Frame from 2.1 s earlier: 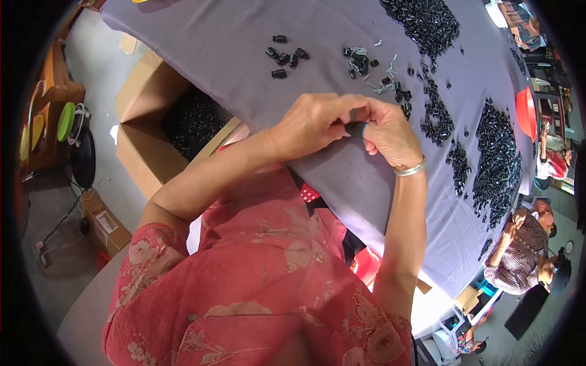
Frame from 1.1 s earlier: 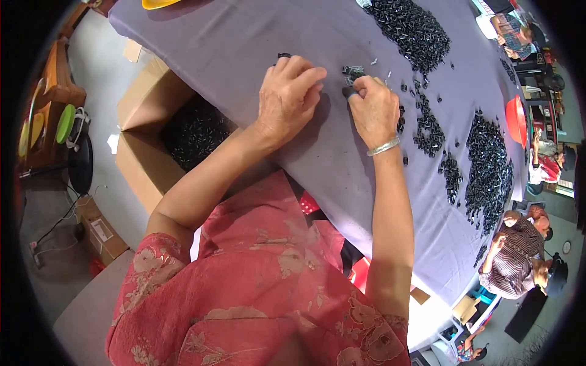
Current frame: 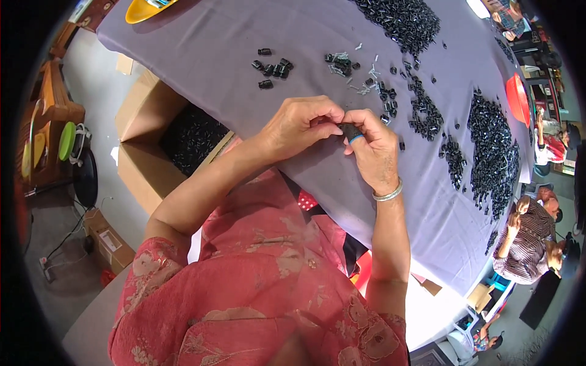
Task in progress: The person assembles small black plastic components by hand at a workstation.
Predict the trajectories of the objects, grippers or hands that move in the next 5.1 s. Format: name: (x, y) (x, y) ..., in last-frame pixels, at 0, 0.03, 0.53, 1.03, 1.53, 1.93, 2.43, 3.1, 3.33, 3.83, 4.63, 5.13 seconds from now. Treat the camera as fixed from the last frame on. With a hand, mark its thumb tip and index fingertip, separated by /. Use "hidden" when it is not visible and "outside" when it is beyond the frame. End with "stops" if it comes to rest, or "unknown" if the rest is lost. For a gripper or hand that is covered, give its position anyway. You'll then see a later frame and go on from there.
black plastic socket shell: (340, 125) (340, 125) (338, 106) (341, 106) (344, 109) stops
left hand: (334, 132)/(336, 119) (334, 132)/(337, 118) (334, 112)/(340, 104) (339, 111)/(341, 104) (342, 114)/(344, 110) (340, 115)/(344, 110) (340, 120)/(343, 117) (338, 116)/(341, 113) stops
right hand: (355, 132)/(343, 122) (355, 132)/(343, 121) (369, 91)/(360, 80) (361, 96)/(358, 91) (354, 103)/(354, 98) (357, 108)/(355, 100) (353, 108)/(353, 105) (399, 97)/(395, 91) (430, 96)/(427, 88) (399, 101)/(397, 95) (388, 102)/(383, 93) (379, 109)/(372, 98)

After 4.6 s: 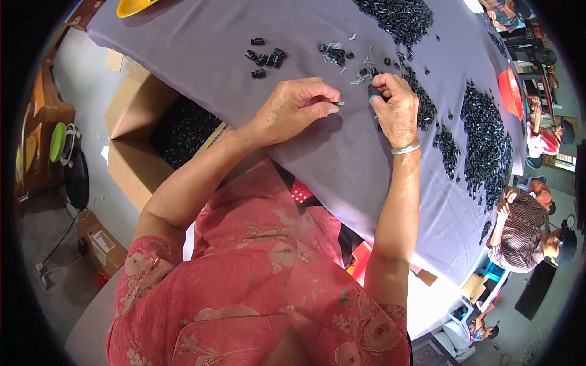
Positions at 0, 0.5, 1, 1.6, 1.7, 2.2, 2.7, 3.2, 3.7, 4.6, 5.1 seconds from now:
small black plastic insert: hidden hidden hidden hidden hidden (355, 99) (349, 99) (343, 99) (341, 101) hidden hidden
left hand: (332, 109)/(335, 101) (331, 106)/(338, 100) (330, 107)/(337, 101) (329, 106)/(336, 101) (329, 106)/(336, 100) (331, 106)/(339, 100) (332, 107)/(338, 100) (334, 107)/(336, 100) (334, 109)/(340, 78) (333, 118)/(349, 88) (327, 120)/(347, 90)
right hand: (382, 93)/(377, 83) (373, 99)/(367, 88) (413, 89)/(409, 79) (389, 115)/(383, 102) (387, 113)/(384, 101) (362, 102)/(359, 92) (362, 105)/(357, 92) (356, 106)/(351, 92) (351, 102)/(347, 95) (349, 109)/(344, 103) (346, 119)/(336, 110)

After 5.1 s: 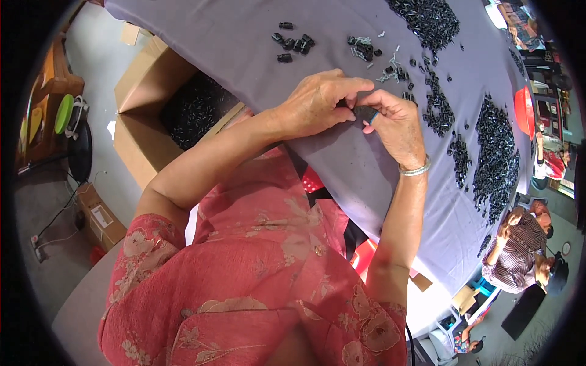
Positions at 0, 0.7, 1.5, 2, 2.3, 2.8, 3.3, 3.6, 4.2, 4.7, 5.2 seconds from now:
black plastic socket shell: hidden hidden hidden hidden hidden hidden hidden hidden hidden (381, 100) (358, 116)
left hand: (348, 114)/(371, 86) (333, 118)/(368, 87) (326, 84)/(333, 74) (331, 78)/(340, 64) (335, 90)/(344, 79) (337, 93)/(343, 85) (337, 95)/(345, 86) (338, 97)/(346, 88) (340, 94)/(348, 86) (354, 109)/(364, 94) (353, 122)/(358, 112)
right hand: (366, 115)/(357, 105) (352, 120)/(352, 116) (412, 92)/(405, 85) (441, 112)/(437, 105) (430, 140)/(422, 124) (423, 121)/(421, 113) (423, 105)/(421, 92) (419, 107)/(415, 92) (418, 97)/(409, 83) (395, 116)/(388, 85) (387, 113)/(388, 94)

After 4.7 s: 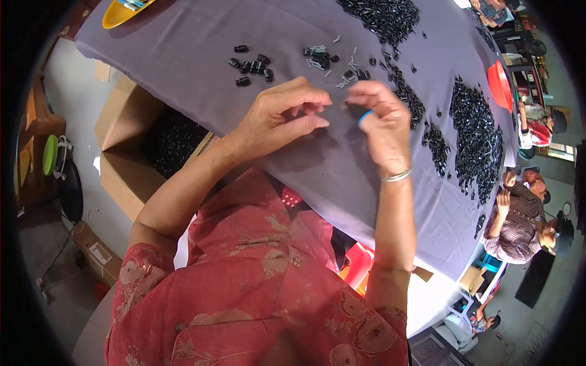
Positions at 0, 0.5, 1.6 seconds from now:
black plastic socket shell: (345, 105) (323, 126) (325, 111)
left hand: (317, 120)/(325, 104) (319, 133)/(323, 122) (323, 118)/(329, 111)
right hand: (362, 119)/(350, 89) (353, 118)/(351, 98) (375, 105)/(372, 95)

